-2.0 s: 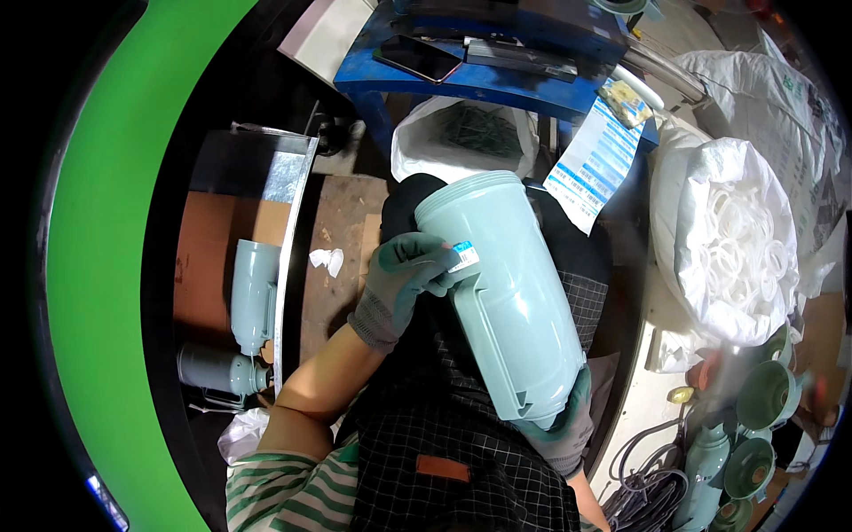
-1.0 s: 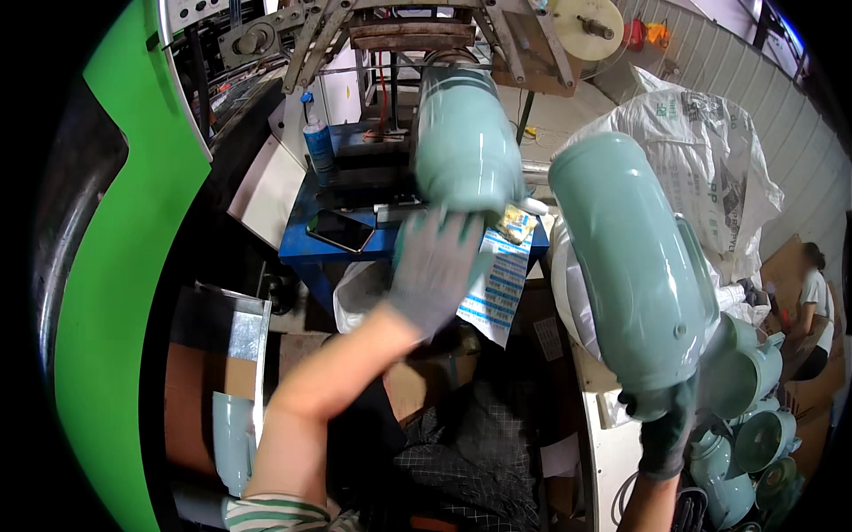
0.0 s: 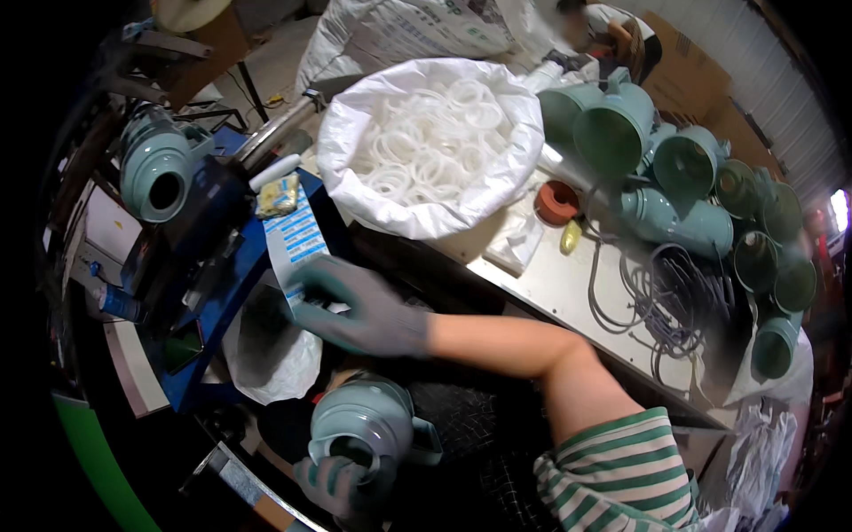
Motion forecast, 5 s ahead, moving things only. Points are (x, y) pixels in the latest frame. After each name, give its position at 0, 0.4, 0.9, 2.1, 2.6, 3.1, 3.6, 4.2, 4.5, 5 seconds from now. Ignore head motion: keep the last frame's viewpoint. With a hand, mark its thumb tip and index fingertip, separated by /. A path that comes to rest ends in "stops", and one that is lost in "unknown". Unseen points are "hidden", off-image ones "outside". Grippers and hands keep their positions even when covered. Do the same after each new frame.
mint green thermos shell: (362, 426) (372, 412) (354, 417) (343, 446) (376, 460) (387, 471) (318, 416) hidden hidden hidden
gray-purple curved handle: hidden (619, 306) (347, 355) (444, 413) (267, 341) (264, 357) (122, 425) hidden hidden hidden
left hand: (370, 460)/(355, 470) (378, 455)/(355, 454) (324, 435)/(296, 417) (403, 473)/(395, 438) (291, 475)/(248, 448) (402, 501)/(363, 466) (262, 465)/(197, 450) outside outside outside
right hand: (301, 303)/(293, 277) (603, 308)/(612, 304) (389, 446)/(360, 424) (446, 453)/(415, 404) (366, 371)/(317, 319) (359, 395)/(331, 366) (473, 283)/(434, 271) (294, 287)/(278, 249) (294, 291)/(279, 250) (373, 267)/(351, 235)

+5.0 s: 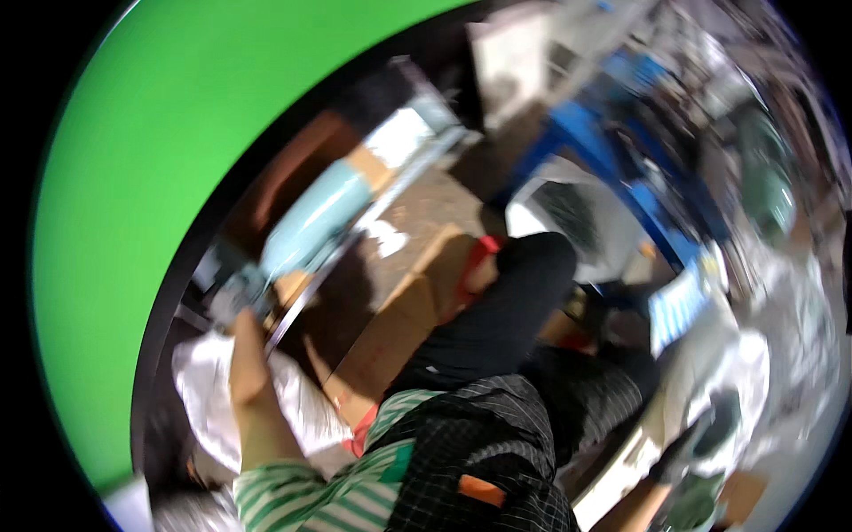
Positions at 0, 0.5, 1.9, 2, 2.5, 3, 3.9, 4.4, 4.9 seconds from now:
mint green thermos shell: (229, 277) (554, 250) (640, 381) (636, 380) (706, 336) (658, 401) (633, 371) (633, 362) (630, 378)
left hand: (237, 272)/(219, 286) (437, 305)/(426, 268) (567, 414)/(588, 398) (560, 414)/(582, 397) (627, 362)/(675, 314) (605, 426)/(641, 373) (589, 395)/(608, 371) (595, 377)/(622, 349) (612, 362)/(629, 355)
right hand: (717, 410)/(732, 396) (555, 358)/(587, 313) (579, 394)/(620, 357) (579, 400)/(620, 357) (628, 345)/(674, 311) (722, 406)/(724, 414) (605, 414)/(624, 389) (598, 400)/(612, 385) (633, 399)/(650, 380)

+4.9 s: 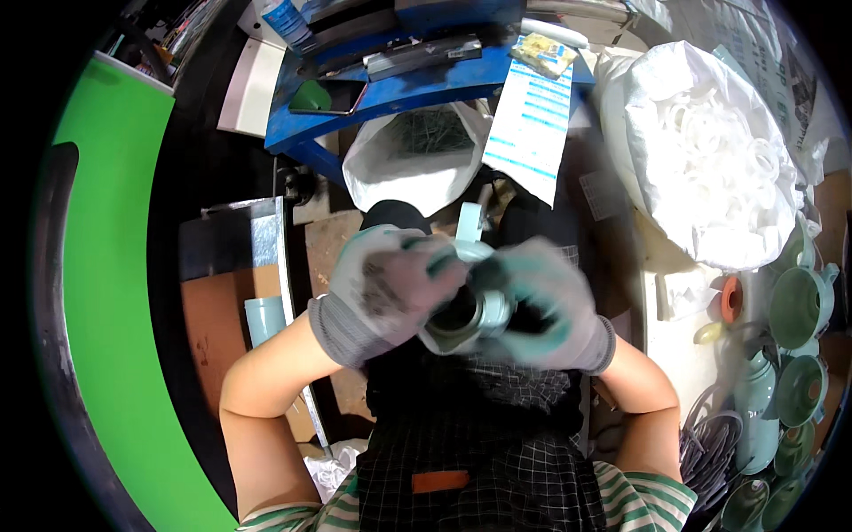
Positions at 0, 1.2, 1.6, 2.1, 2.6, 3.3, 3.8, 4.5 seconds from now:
mint green thermos shell: outside outside outside outside outside (366, 158) (430, 331) (479, 316)
mint green thermos shell: (463, 295) (454, 300) (478, 289) (480, 295) (495, 302) (662, 17) outside outside
small blue and white sticker: hidden (430, 221) (425, 235) (417, 259) hidden hidden hidden hidden
left hand: (440, 291)/(448, 269) (423, 222)/(422, 217) (538, 361)/(541, 348) (402, 271)/(402, 263) (415, 252)/(402, 218) (382, 288)/(357, 256) (429, 368)/(421, 356) (426, 343)/(409, 336)
right hand: (497, 312)/(499, 272) (595, 282)/(570, 273) (566, 387)/(557, 349) (524, 419)/(585, 338) (585, 419)/(596, 316) (792, 137)/(747, 108) outside (723, 408)/(728, 415)

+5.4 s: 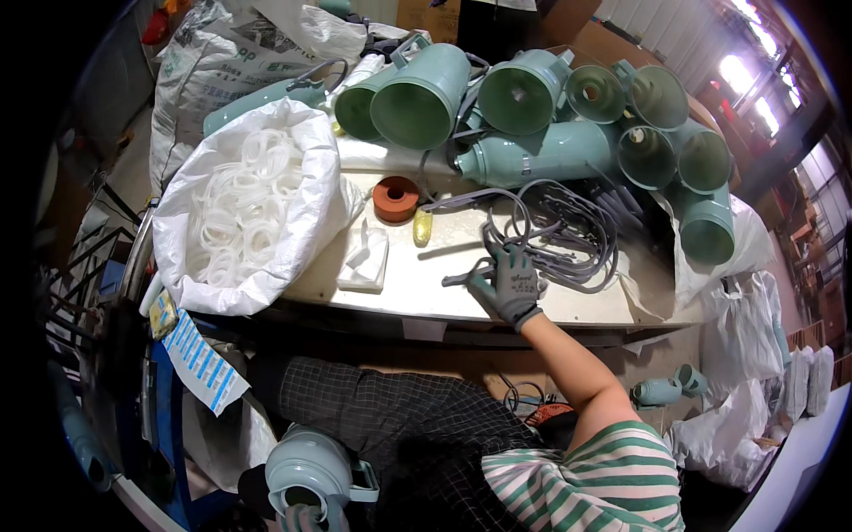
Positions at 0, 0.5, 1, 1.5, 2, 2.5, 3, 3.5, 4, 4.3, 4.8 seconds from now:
mint green thermos shell: (309, 472) (308, 475) (304, 471) (292, 474) (297, 494) (312, 473) (328, 442) (320, 473) (299, 506) (285, 515) (290, 515)
gray-purple curved handle: (513, 259) (493, 256) (482, 110) (390, 107) (173, 422) (187, 447) (175, 395) (200, 397) (203, 407) (203, 420) (202, 424)
left hand: (323, 496)/(314, 507) (334, 507)/(316, 512) (341, 504)/(315, 499) (287, 527)/(241, 526) (237, 510)/(227, 498) (227, 504)/(237, 501) (217, 458)/(237, 457) (234, 473)/(253, 484) (228, 501)/(204, 487) (238, 511)/(223, 505) (235, 511)/(217, 502)
right hand: (472, 280)/(498, 246) (485, 264)/(487, 255) (471, 116)/(477, 120) (398, 123)/(409, 103) (345, 531)/(235, 488) (343, 506)/(272, 469) (352, 460)/(285, 381) (354, 506)/(292, 481) outside/(247, 505) outside outside

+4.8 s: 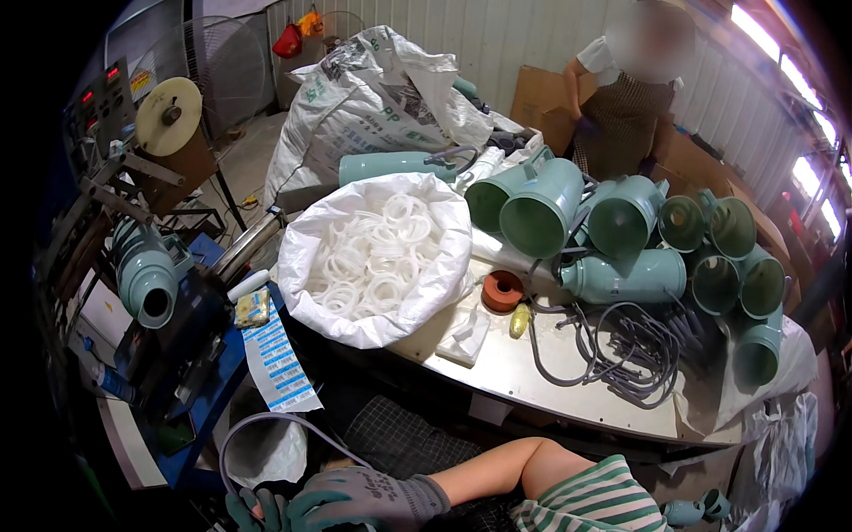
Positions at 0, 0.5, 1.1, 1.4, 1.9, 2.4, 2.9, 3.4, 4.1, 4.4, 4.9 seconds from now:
gray-purple curved handle: (264, 416) (262, 420) (266, 416) (267, 416) (269, 417) (266, 414) (267, 412) (267, 411) (255, 410) (270, 426) (205, 476)
left hand: (259, 499)/(237, 484) (248, 506)/(234, 489) (237, 496)/(263, 510) (237, 496)/(256, 506) (237, 497)/(258, 507) (236, 495)/(259, 505) (236, 491)/(261, 504) (242, 492)/(263, 504) (235, 506)/(231, 486) outside/(304, 511) outside
right hand: outside outside outside/(311, 518) outside/(308, 521) outside/(318, 525) outside/(317, 512) outside/(317, 516) outside/(313, 515) (306, 427)/(286, 405) (312, 439)/(287, 426) (315, 472)/(284, 414)

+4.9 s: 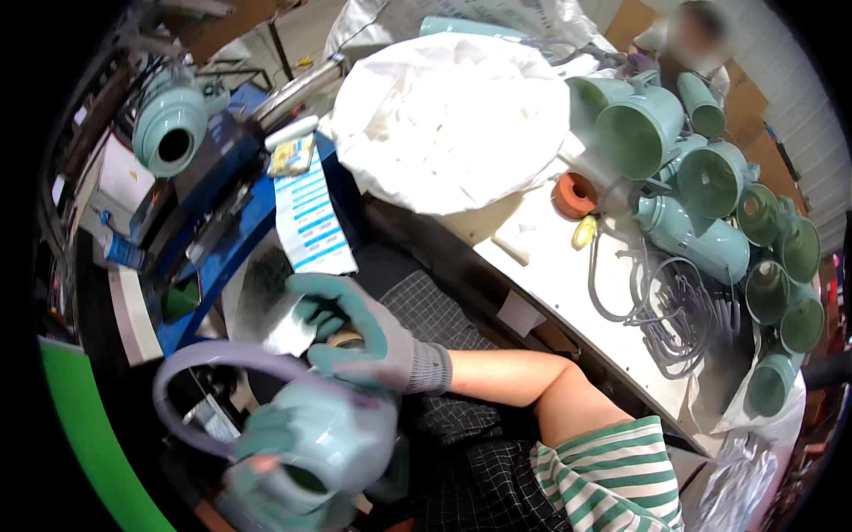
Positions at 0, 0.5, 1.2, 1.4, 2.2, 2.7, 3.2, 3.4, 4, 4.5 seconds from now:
mint green thermos shell: (326, 439) (500, 29) (603, 44) stops
mint green thermos shell: (284, 509) (284, 509) (284, 509) (284, 509) (284, 509) (284, 509) (260, 509) (209, 446) (351, 425) (329, 417)
gray-purple curved handle: (200, 354) (355, 213) (680, 58) stops
left hand: (300, 464)/(281, 446) (202, 412)/(179, 363) (292, 344)/(279, 333) (327, 352)/(306, 343) (344, 373)/(326, 354) (256, 461)/(247, 473) (270, 480)/(263, 481) (254, 494)/(237, 484) (307, 434)/(311, 407) (341, 462)/(319, 445)
right hand: (328, 367)/(303, 286) (628, 121)/(595, 76) outside outside (781, 265)/(793, 253) (375, 359)/(337, 339) (365, 452)/(350, 437) (298, 470)/(279, 403) (392, 462)/(377, 382) (322, 469)/(296, 413)

